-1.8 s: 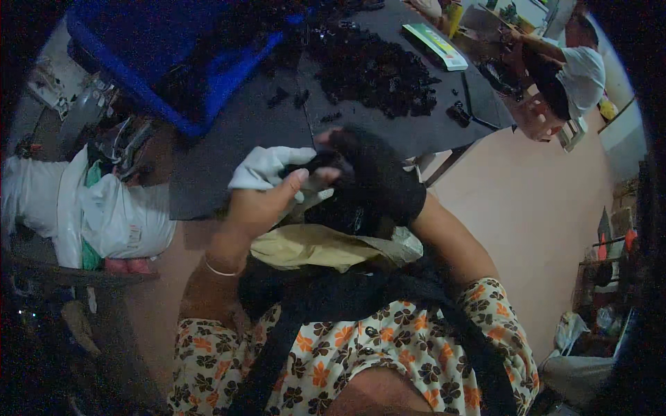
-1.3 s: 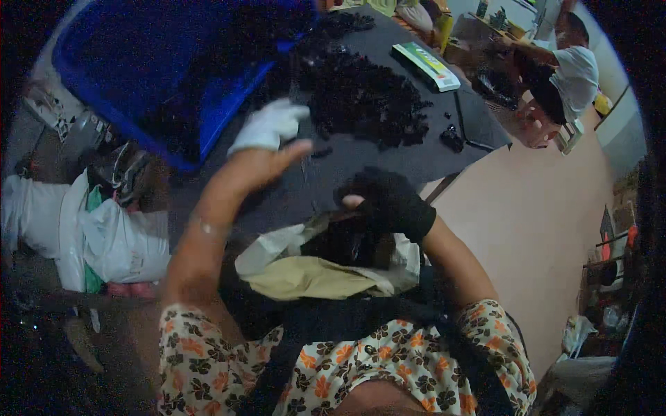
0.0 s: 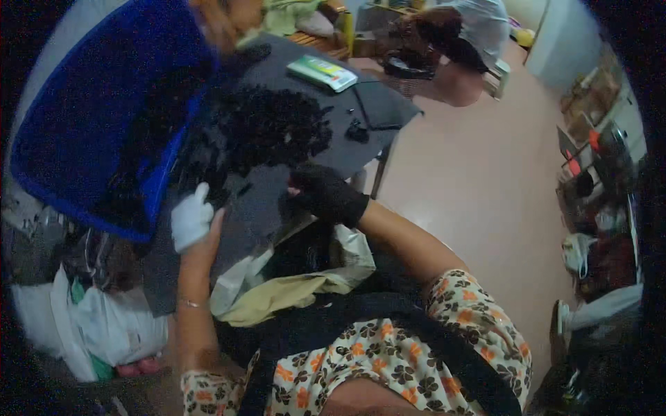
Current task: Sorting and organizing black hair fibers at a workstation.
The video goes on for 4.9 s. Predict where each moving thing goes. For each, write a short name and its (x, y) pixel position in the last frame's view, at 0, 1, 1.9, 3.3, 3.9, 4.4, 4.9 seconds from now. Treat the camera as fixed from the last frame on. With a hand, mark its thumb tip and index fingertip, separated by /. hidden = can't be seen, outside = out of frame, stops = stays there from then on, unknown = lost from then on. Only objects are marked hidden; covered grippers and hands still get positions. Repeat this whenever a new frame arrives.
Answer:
black plastic clip: hidden hidden hidden (212, 218) (241, 234) (238, 239) (263, 247)
left hand: (215, 209)/(209, 190) (217, 212)/(215, 213) (214, 201)/(206, 184) (208, 228)/(199, 213) (242, 240)/(236, 220) (244, 246)/(238, 227) (259, 261)/(254, 243)
right hand: (295, 188)/(298, 180) (366, 111)/(378, 96) (309, 142)/(300, 123) (291, 186)/(287, 175) (264, 229)/(251, 218) (261, 236)/(253, 224) (268, 254)/(265, 234)

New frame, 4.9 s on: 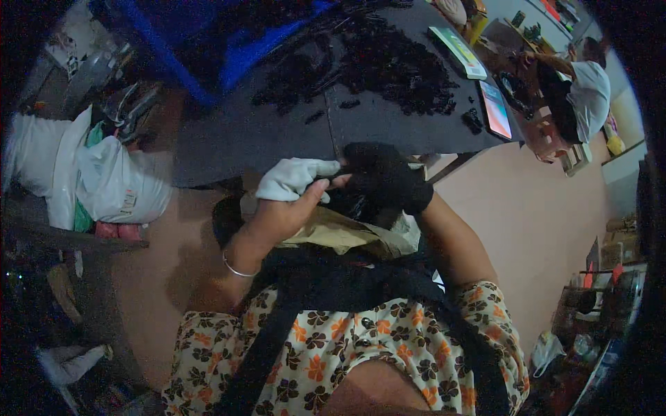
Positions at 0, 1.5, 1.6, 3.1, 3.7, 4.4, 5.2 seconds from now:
black plastic clip: hidden hidden hidden hidden (322, 143) (339, 174) hidden
left hand: (325, 187)/(329, 166) (286, 175)/(283, 153) (285, 176)/(282, 156) (283, 92)/(275, 84) (300, 137)/(315, 124) (325, 178)/(333, 160) (304, 85)/(302, 74)
right hand: (337, 184)/(342, 164) (324, 172)/(313, 155) (324, 176)/(312, 158) (346, 120)/(347, 111) (353, 157)/(347, 141) (345, 183)/(349, 159) (381, 115)/(371, 99)

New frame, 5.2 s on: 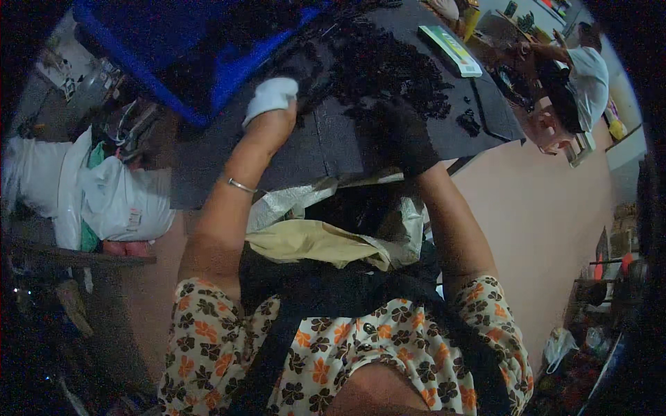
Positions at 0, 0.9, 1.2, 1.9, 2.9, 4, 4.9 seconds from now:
black plastic clip: hidden (303, 144) (313, 160) (314, 174) (331, 185) hidden hidden
black plastic clip: hidden hidden hidden hidden hidden (313, 121) (342, 183)
left hand: (295, 96)/(292, 85) (302, 156)/(303, 133) (308, 170)/(310, 144) (321, 177)/(318, 160) (326, 196)/(327, 173) (295, 120)/(306, 106) (330, 195)/(335, 176)
right hand: (372, 121)/(361, 106) (356, 156)/(348, 137) (333, 167)/(329, 152) (330, 179)/(333, 164) (338, 193)/(343, 177) (380, 127)/(376, 110) (343, 190)/(348, 169)

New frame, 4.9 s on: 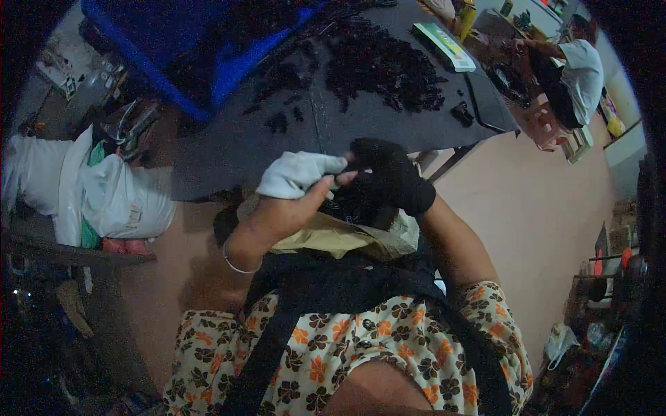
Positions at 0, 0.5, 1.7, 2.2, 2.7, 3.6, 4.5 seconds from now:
black plastic clip: hidden hidden (321, 149) (319, 154) (335, 139) hidden hidden
left hand: (327, 182)/(333, 164) (273, 98)/(275, 91) (314, 158)/(316, 132) (320, 164)/(314, 147) (333, 164)/(347, 148) (270, 109)/(269, 89) (294, 135)/(298, 116)
right hand: (340, 179)/(345, 158) (345, 119)/(349, 105) (348, 162)/(344, 147) (347, 177)/(340, 163) (330, 181)/(343, 163) (342, 160)/(351, 144) (319, 127)/(320, 122)

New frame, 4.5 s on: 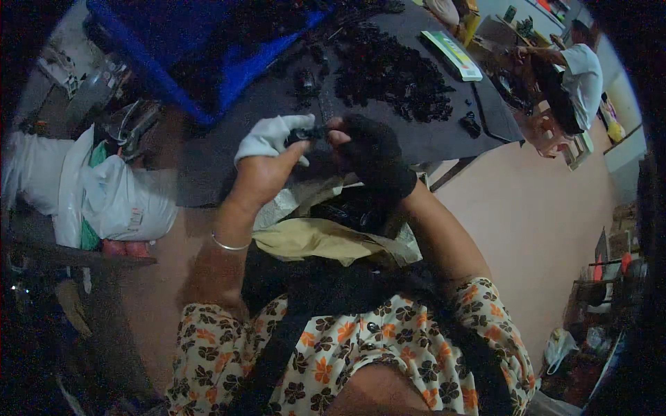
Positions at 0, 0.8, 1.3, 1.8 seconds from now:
black plastic clip: (308, 134) (313, 132) (325, 128) (318, 165)
left hand: (304, 143)/(308, 124) (309, 148)/(307, 130) (325, 170)/(339, 149) (314, 179)/(315, 166)
right hand: (329, 136)/(330, 131) (343, 135)/(346, 129) (328, 159)/(326, 167) (333, 160)/(337, 153)

